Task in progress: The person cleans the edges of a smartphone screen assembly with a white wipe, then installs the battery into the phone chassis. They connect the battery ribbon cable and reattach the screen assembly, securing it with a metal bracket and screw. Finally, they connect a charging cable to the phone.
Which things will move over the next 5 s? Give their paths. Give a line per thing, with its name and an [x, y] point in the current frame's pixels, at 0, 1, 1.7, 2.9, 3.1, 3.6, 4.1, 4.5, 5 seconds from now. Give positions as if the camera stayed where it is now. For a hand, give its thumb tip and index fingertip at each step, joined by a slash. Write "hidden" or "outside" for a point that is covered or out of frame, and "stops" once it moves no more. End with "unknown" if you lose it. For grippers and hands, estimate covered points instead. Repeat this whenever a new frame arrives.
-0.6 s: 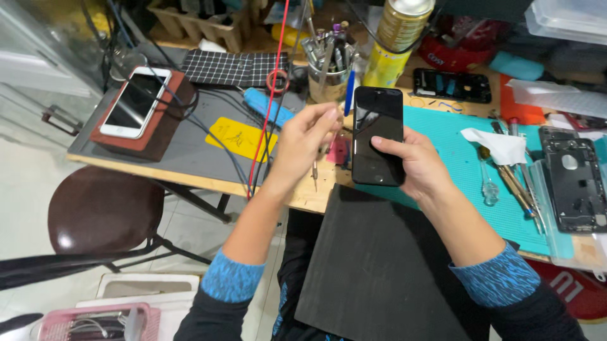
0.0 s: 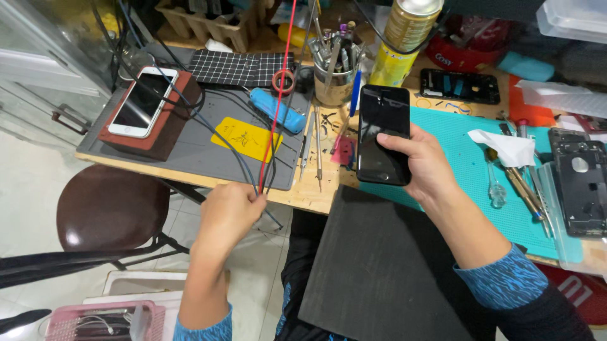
black smartphone: [384, 134] [475, 120] [464, 111] [425, 145] [447, 131] [475, 108] [478, 99] [488, 94] [486, 86]
blue charging cable: [249, 182] [328, 117] [325, 130] [316, 173] [299, 161] [325, 169] [322, 168] stops
left hand: [266, 195]/[254, 203] [328, 113]/[337, 115] [336, 146]/[355, 154] [420, 127]/[418, 135] [397, 90]/[405, 100] [421, 153]/[431, 144] [422, 147]/[430, 139] [423, 145]/[430, 142] [420, 142]/[414, 111]
right hand: [383, 136]/[377, 127] [492, 113]/[459, 92] [480, 101]/[440, 87] [437, 135]/[416, 125] [460, 125]/[434, 113] [480, 98]/[461, 85] [474, 93]/[471, 74] [479, 91]/[466, 72] [474, 89]/[444, 76]

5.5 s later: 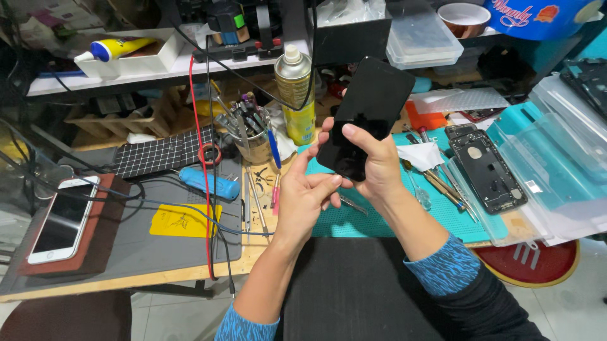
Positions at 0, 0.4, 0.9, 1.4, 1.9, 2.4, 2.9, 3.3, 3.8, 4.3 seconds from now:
black smartphone: [365, 118] [342, 119] [315, 161] [309, 162] [315, 160] [307, 168] [309, 173] [302, 175] [305, 188] [316, 175]
blue charging cable: [259, 233] [288, 235] [285, 269] [285, 267] [286, 271] [276, 274] [273, 280] [270, 289] [265, 295] [268, 287]
white wipe: [422, 154] [422, 154] [422, 154] [422, 154] [422, 154] [422, 154] [422, 154] [422, 154] [422, 154] [405, 153]
left hand: [339, 176]/[325, 142] [255, 134]/[291, 129] [296, 151]/[301, 147] [291, 150]/[294, 147] [315, 148]/[303, 123] [307, 163]/[301, 127] [314, 179]/[302, 130] [288, 163]/[315, 143] [285, 180]/[319, 151] [320, 160]/[325, 148]
right hand: [350, 129]/[345, 102] [365, 97]/[320, 102] [313, 155]/[298, 158] [339, 138]/[291, 157] [328, 152]/[301, 152] [302, 185]/[312, 140] [317, 157]/[323, 132] [338, 132]/[337, 123] [319, 116]/[312, 107] [416, 157]/[415, 152]

